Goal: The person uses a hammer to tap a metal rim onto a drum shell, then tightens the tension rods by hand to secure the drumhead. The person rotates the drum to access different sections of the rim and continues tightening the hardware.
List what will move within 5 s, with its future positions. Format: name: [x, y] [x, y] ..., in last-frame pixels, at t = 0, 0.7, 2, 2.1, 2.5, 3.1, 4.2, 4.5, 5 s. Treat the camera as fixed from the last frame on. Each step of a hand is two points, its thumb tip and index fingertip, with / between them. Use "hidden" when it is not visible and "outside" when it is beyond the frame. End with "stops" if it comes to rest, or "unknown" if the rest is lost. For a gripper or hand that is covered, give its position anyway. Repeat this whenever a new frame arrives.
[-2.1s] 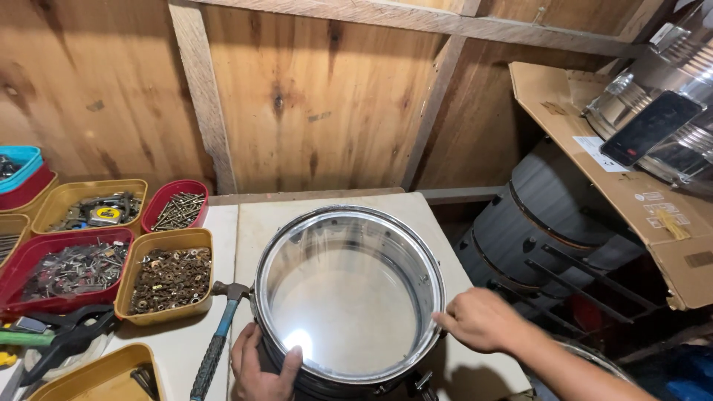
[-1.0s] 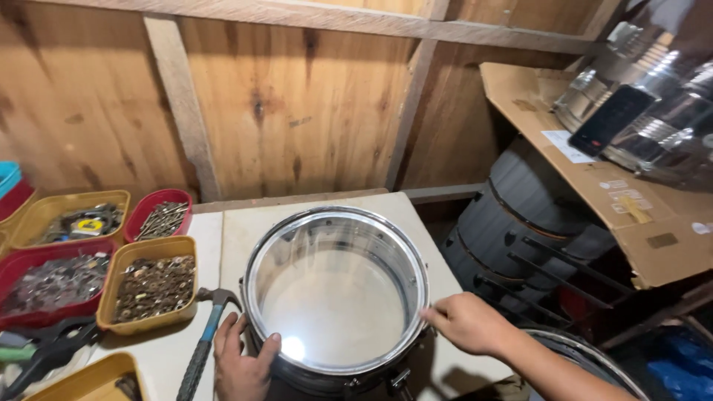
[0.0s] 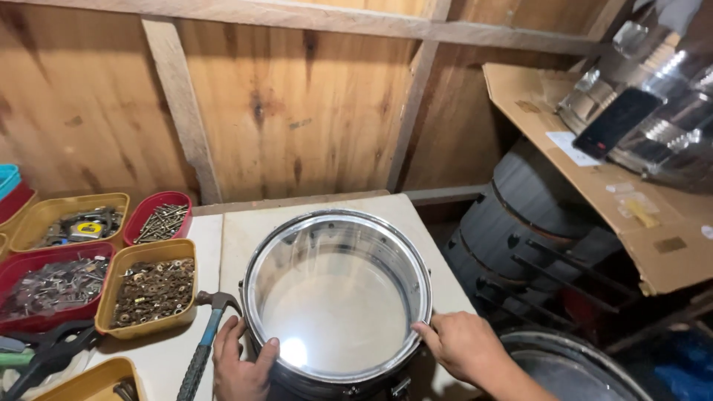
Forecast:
small metal drum key: hidden [435, 274] [431, 264] [431, 264] [436, 270] [436, 275] [436, 312] [437, 323] [426, 328]
left hand: [273, 343]/[245, 326] [273, 344]/[247, 322] [261, 341]/[233, 321] [262, 343]/[235, 322] [266, 345]/[239, 323] [265, 342]/[242, 316] [260, 298]/[238, 282] [293, 345]/[242, 323] [297, 350]/[255, 323]
right hand: [420, 327]/[443, 345] [441, 272]/[436, 270] [430, 269]/[434, 258] [433, 272]/[426, 261] [451, 280]/[432, 261] [449, 280]/[433, 256] [434, 308]/[457, 326] [449, 323]/[427, 305] [424, 318]/[445, 324]

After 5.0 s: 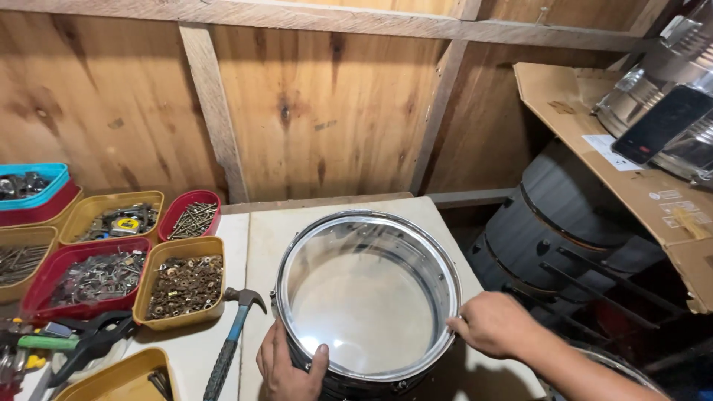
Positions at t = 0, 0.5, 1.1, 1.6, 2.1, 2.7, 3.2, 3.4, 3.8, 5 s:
drum with clear head and chrome rim: [368, 296] [363, 291] [362, 286] stops
small metal drum key: [456, 335] [445, 339] hidden hidden hidden hidden hidden hidden [462, 299] [459, 282]
left hand: [324, 349]/[284, 321] [295, 320]/[269, 287] [290, 308]/[268, 274] [289, 307]/[269, 273] [289, 307]/[268, 273] [287, 309]/[267, 274] [289, 308]/[268, 273] [286, 308]/[267, 274] [285, 303]/[267, 279] [284, 307]/[269, 282]
right hand: [453, 324]/[474, 331] [460, 360]/[445, 325] [428, 354]/[440, 336] [439, 358]/[427, 324] [420, 347]/[444, 344] [442, 346]/[423, 328] [418, 342]/[440, 352] [419, 342]/[441, 356] [466, 300]/[462, 293] [466, 287]/[454, 277]

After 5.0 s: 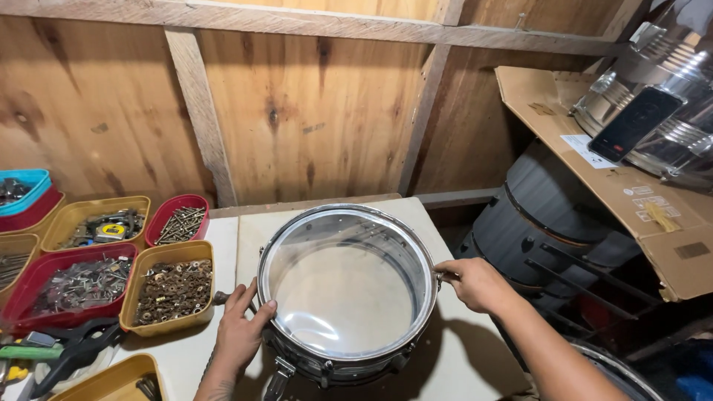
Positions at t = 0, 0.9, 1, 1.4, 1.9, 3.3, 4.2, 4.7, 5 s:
small metal drum key: [443, 276] [441, 278] [442, 280] [439, 278] [446, 293] hidden hidden hidden [435, 336]
left hand: [272, 306]/[258, 282] [271, 308]/[255, 283] [270, 309]/[255, 284] [270, 308]/[254, 284] [269, 302]/[257, 277] [270, 280]/[262, 261] [308, 349]/[268, 330] [294, 332]/[263, 312] [290, 324]/[262, 304]
right hand: [450, 281]/[438, 271] [466, 287]/[433, 260] [465, 285]/[433, 254] [463, 286]/[429, 256] [464, 296]/[438, 274] [440, 292]/[456, 317] [424, 298]/[453, 302] [433, 310]/[457, 333] [432, 357]/[439, 331]

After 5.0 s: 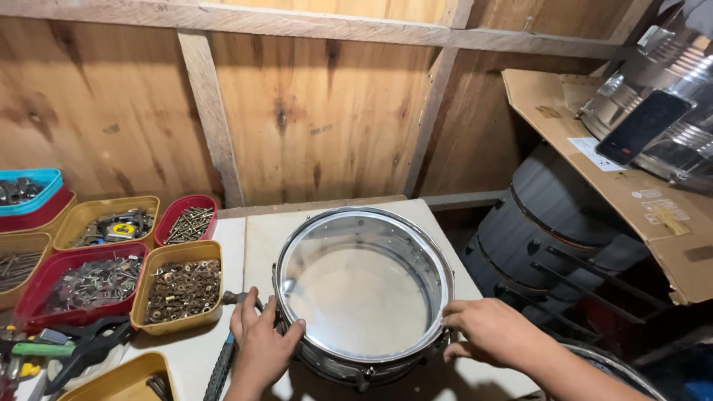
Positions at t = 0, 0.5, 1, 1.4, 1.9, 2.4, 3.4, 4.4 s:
small metal drum key: [448, 335] hidden hidden hidden hidden hidden hidden [431, 345]
right hand: [445, 356]/[451, 331] [434, 315]/[463, 337] [461, 329]/[442, 321] [432, 323]/[454, 336] [457, 336]/[436, 326] [432, 336]/[445, 330] [447, 341]/[435, 331] [431, 353]/[434, 349]

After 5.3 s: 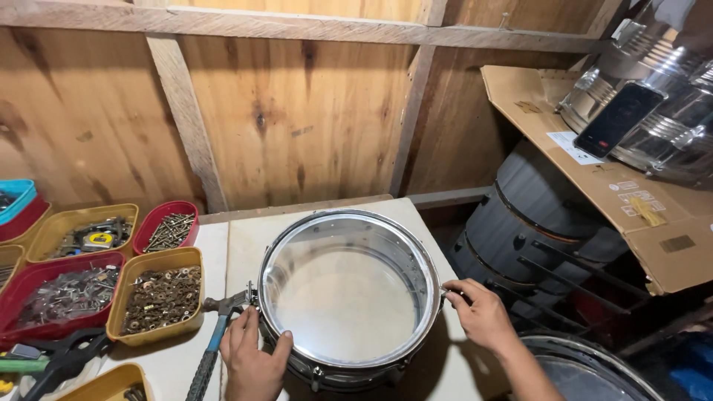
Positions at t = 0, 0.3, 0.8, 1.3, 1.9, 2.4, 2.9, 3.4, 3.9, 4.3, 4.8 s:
drum with clear head and chrome rim: [349, 290] [348, 290] [348, 288] [350, 291] [350, 295] [348, 301] [349, 306] stops
small metal drum key: [451, 292] [450, 293] [444, 294] [446, 299] [448, 306] [446, 326] [443, 349] [442, 352] hidden hidden hidden
left hand: [287, 338]/[253, 314] [287, 339]/[252, 316] [287, 336]/[254, 313] [288, 334]/[257, 312] [278, 330]/[250, 304] [271, 329]/[246, 300] [263, 326]/[249, 294] [258, 322]/[245, 290] [260, 307]/[254, 277] [254, 301]/[252, 273] [256, 299]/[253, 272]
right hand: [452, 296]/[446, 288] [454, 296]/[443, 289] [463, 312]/[443, 281] [442, 298]/[460, 296] [447, 314]/[454, 292] [439, 314]/[463, 340] [447, 363]/[435, 333] [437, 336]/[448, 345] [445, 362]/[423, 352] [416, 377]/[425, 366] [445, 364]/[414, 356]

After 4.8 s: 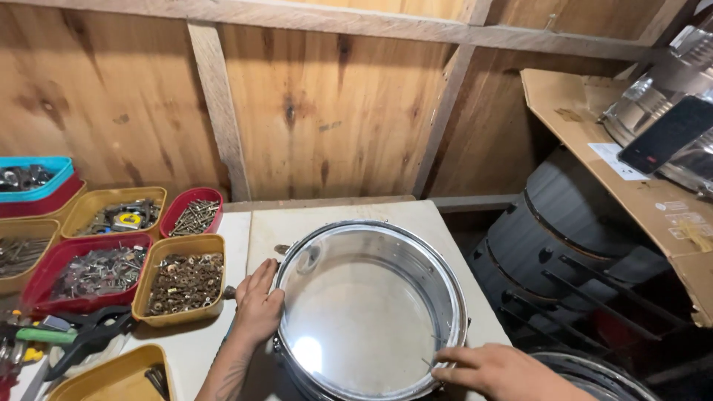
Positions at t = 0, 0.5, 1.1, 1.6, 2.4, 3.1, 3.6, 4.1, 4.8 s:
drum with clear head and chrome rim: [369, 312] [372, 312] [369, 313] [387, 313] [392, 320] stops
left hand: [277, 293]/[275, 265] [278, 295]/[276, 265] [281, 297]/[277, 270] [342, 370]/[337, 331] [360, 387]/[362, 354] stops
right hand: [469, 383]/[436, 370] [453, 381]/[440, 376] [438, 385]/[447, 388] [489, 320]/[508, 313] [505, 320]/[513, 303] [505, 327]/[510, 303] stops

